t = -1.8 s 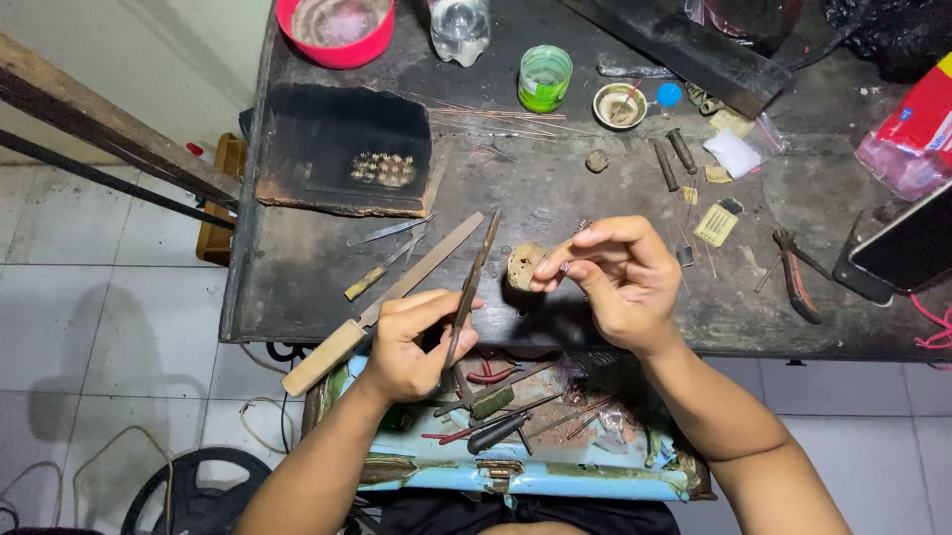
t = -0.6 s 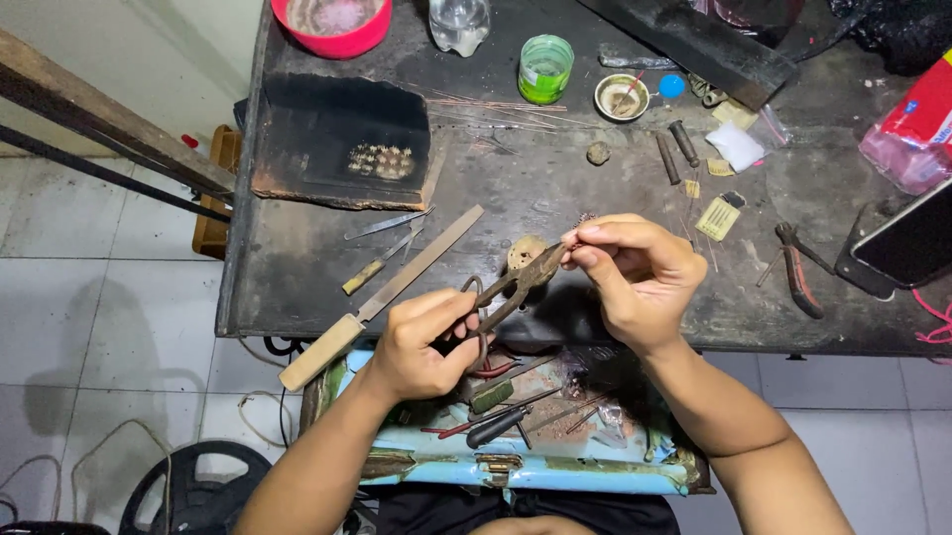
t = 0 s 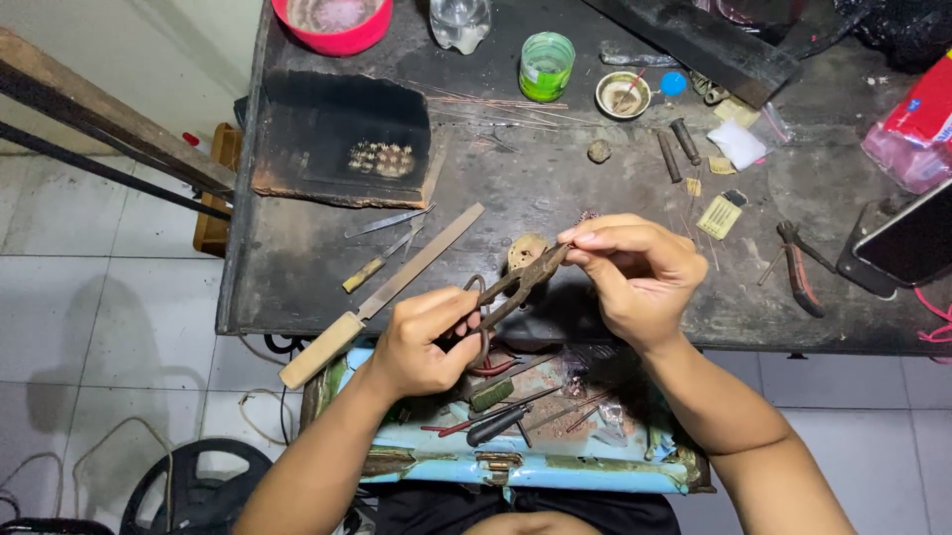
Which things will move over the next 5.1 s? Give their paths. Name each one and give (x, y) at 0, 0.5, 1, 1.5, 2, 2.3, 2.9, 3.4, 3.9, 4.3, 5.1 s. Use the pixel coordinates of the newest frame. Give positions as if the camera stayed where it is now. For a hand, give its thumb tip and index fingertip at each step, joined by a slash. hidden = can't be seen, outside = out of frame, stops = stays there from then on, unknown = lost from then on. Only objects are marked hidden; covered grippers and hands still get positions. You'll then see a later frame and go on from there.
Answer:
rusty metal shears: (516, 288) (514, 289) (513, 291) (491, 280) (450, 262) (459, 255) (459, 255) (451, 263) (461, 221) (480, 236) (523, 268)
small copper jewelry piece: (570, 245) (568, 246) (568, 247) (571, 244) (603, 195) (606, 208) hidden hidden hidden hidden hidden
small copper jewelry piece: hidden hidden hidden hidden (588, 290) (588, 290) (588, 290) (588, 290) (582, 285) (585, 240) (581, 196)
left hand: (480, 325)/(484, 320) (480, 325)/(485, 316) (478, 326)/(488, 316) (474, 317)/(480, 301) (440, 298)/(426, 268) (430, 435)/(449, 432) (418, 402)/(428, 386) (434, 306)/(419, 290) (444, 291)/(433, 280) (493, 285)/(492, 257) (496, 321)/(501, 311)
right hand: (568, 247)/(580, 247) (563, 245)/(578, 248) (561, 246)/(576, 249) (575, 238)/(585, 234) (608, 186)/(605, 178) (613, 201)/(607, 207) (613, 210)/(607, 217) (610, 277)/(607, 274) (591, 296)/(590, 284) (595, 252)/(594, 239) (582, 201)/(592, 190)

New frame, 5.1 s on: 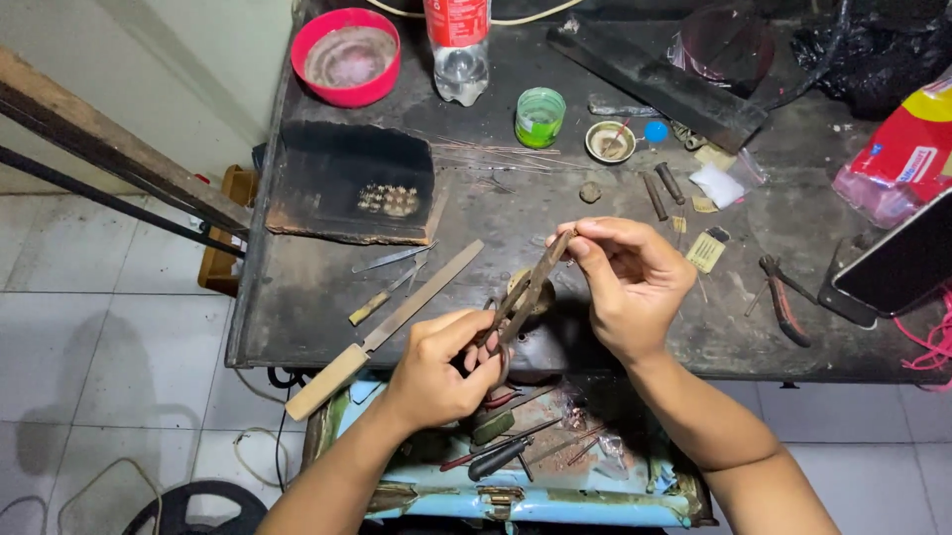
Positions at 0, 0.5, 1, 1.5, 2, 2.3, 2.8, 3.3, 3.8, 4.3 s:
rusty metal shears: (521, 300) (518, 302) (516, 305) (517, 304) (525, 307) (517, 309) (502, 297) stops
left hand: (496, 350)/(500, 340) (492, 346)/(494, 338) (492, 341)/(495, 336) (489, 341)/(491, 338) (516, 347)/(527, 333) (510, 347)/(517, 331) (486, 334)/(481, 336) (476, 335)/(471, 334) (470, 338)/(470, 334) (471, 337)/(475, 328)
right hand: (574, 237)/(582, 228) (567, 239)/(579, 233) (564, 240)/(577, 238) (565, 243)/(576, 241) (574, 248)/(588, 250) (578, 245)/(594, 241) (568, 246)/(603, 223) (558, 243)/(576, 239) (557, 245)/(573, 244) (559, 242)/(573, 247)

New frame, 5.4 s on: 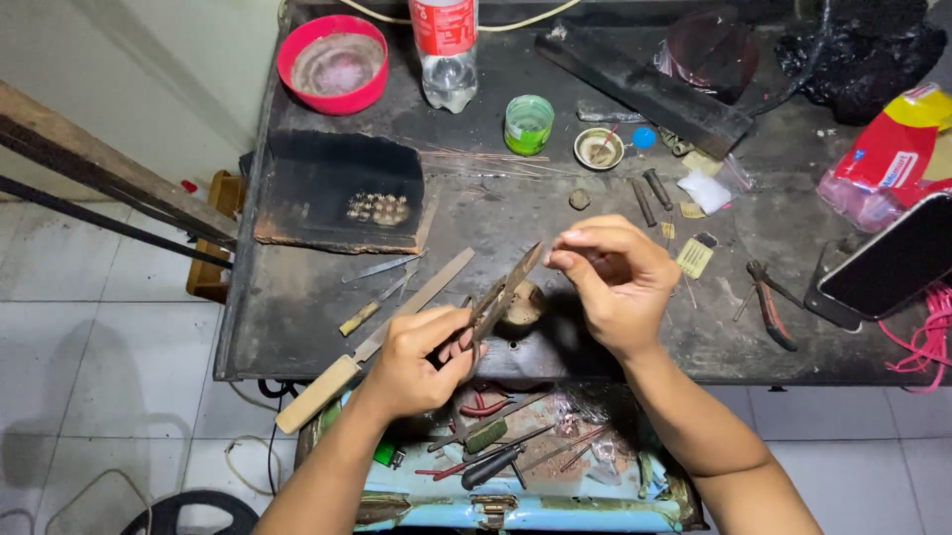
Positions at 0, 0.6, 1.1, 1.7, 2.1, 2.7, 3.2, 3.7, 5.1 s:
small copper jewelry piece: (555, 248) (566, 241) (566, 248) (561, 251) (556, 253) (554, 254) (556, 255) (561, 260) (553, 270)
left hand: (474, 344)/(474, 342) (471, 344)/(469, 345) (468, 345)/(465, 344) (469, 347)/(471, 340) (469, 346)/(472, 335) (467, 344)/(474, 334) (466, 344)/(475, 325) (455, 345)/(471, 333) (456, 349)/(468, 326)
right hand: (554, 248)/(565, 236) (562, 247)/(572, 230) (563, 256)/(578, 242) (558, 253)/(569, 241) (553, 253)/(564, 243) (560, 257)/(580, 237) (552, 257)/(568, 255) (553, 262)/(569, 268) (545, 274)/(563, 278)

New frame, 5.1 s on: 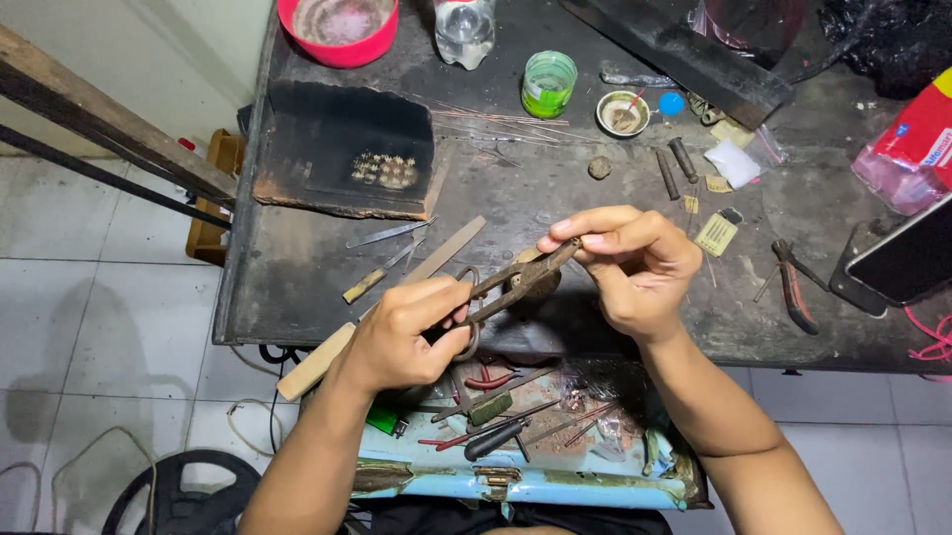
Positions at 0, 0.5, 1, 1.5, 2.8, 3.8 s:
right hand: (568, 246)/(588, 251) (571, 246)/(589, 256) (582, 241)/(602, 237) (581, 231)/(595, 229) (577, 240)/(597, 250) (572, 238)/(592, 250)

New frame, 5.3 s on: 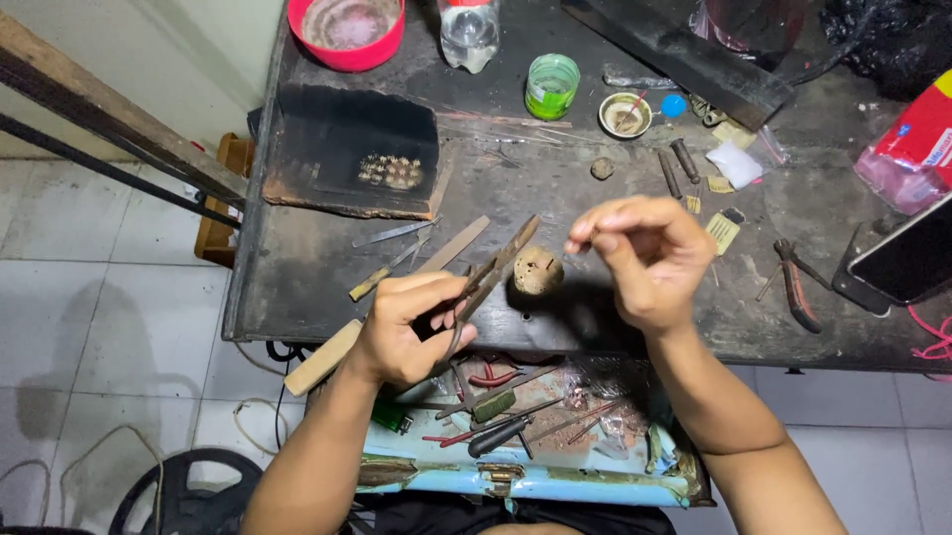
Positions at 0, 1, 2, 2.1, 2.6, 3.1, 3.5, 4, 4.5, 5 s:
rusty metal shears: (485, 276) (474, 258) (485, 260) (490, 261) (494, 262) (503, 269) (489, 258) (512, 274) (522, 278) (520, 278)
small copper jewelry piece: hidden (600, 308) (592, 293) (593, 294) (594, 298) (600, 240) (569, 168) (592, 210) (588, 221) (586, 224)
left hand: (480, 324)/(471, 310) (469, 304)/(462, 300) (476, 305)/(464, 302) (475, 304)/(465, 301) (465, 306)/(465, 309) (475, 311)/(472, 310) (468, 303)/(464, 308) (479, 318)/(477, 319) stops
right hand: (597, 233)/(606, 229) (610, 277)/(604, 275) (607, 298)/(597, 286) (604, 273)/(602, 250) (606, 305)/(602, 296) (605, 246)/(611, 227) (575, 172)/(574, 160) (597, 214)/(606, 205) (594, 226)/(608, 222) (586, 229)/(598, 225)

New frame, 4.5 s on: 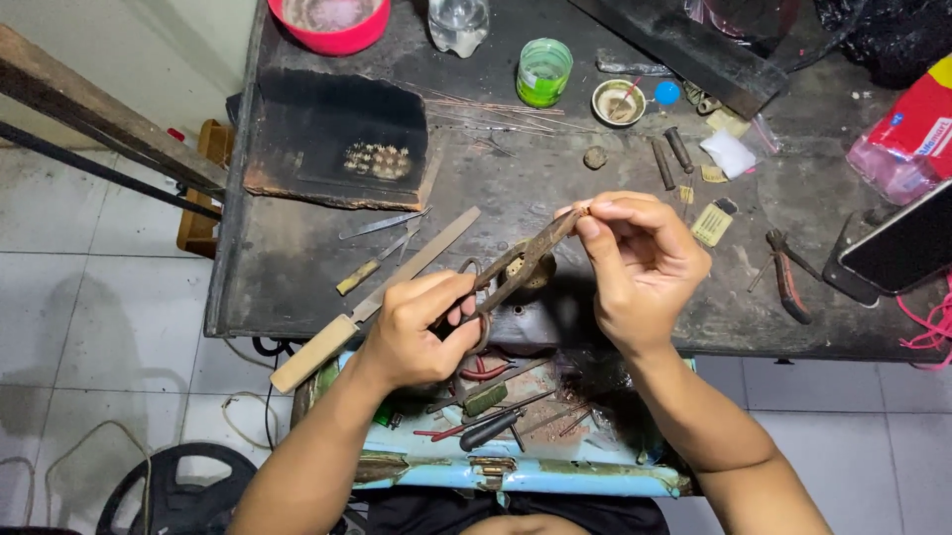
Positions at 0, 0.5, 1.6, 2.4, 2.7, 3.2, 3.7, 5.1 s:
left hand: (476, 311)/(476, 310) (477, 311)/(479, 303) (477, 314)/(486, 307) (474, 314)/(487, 294) (474, 313)/(487, 294) (473, 312)/(490, 297) (479, 312)/(484, 311) (476, 312)/(476, 311)
right hand: (589, 216)/(603, 212) (581, 220)/(593, 215) (583, 224)/(598, 231) (581, 223)/(598, 231) (580, 223)/(596, 231) (590, 220)/(602, 225) (586, 227)/(600, 213) (592, 225)/(599, 197)

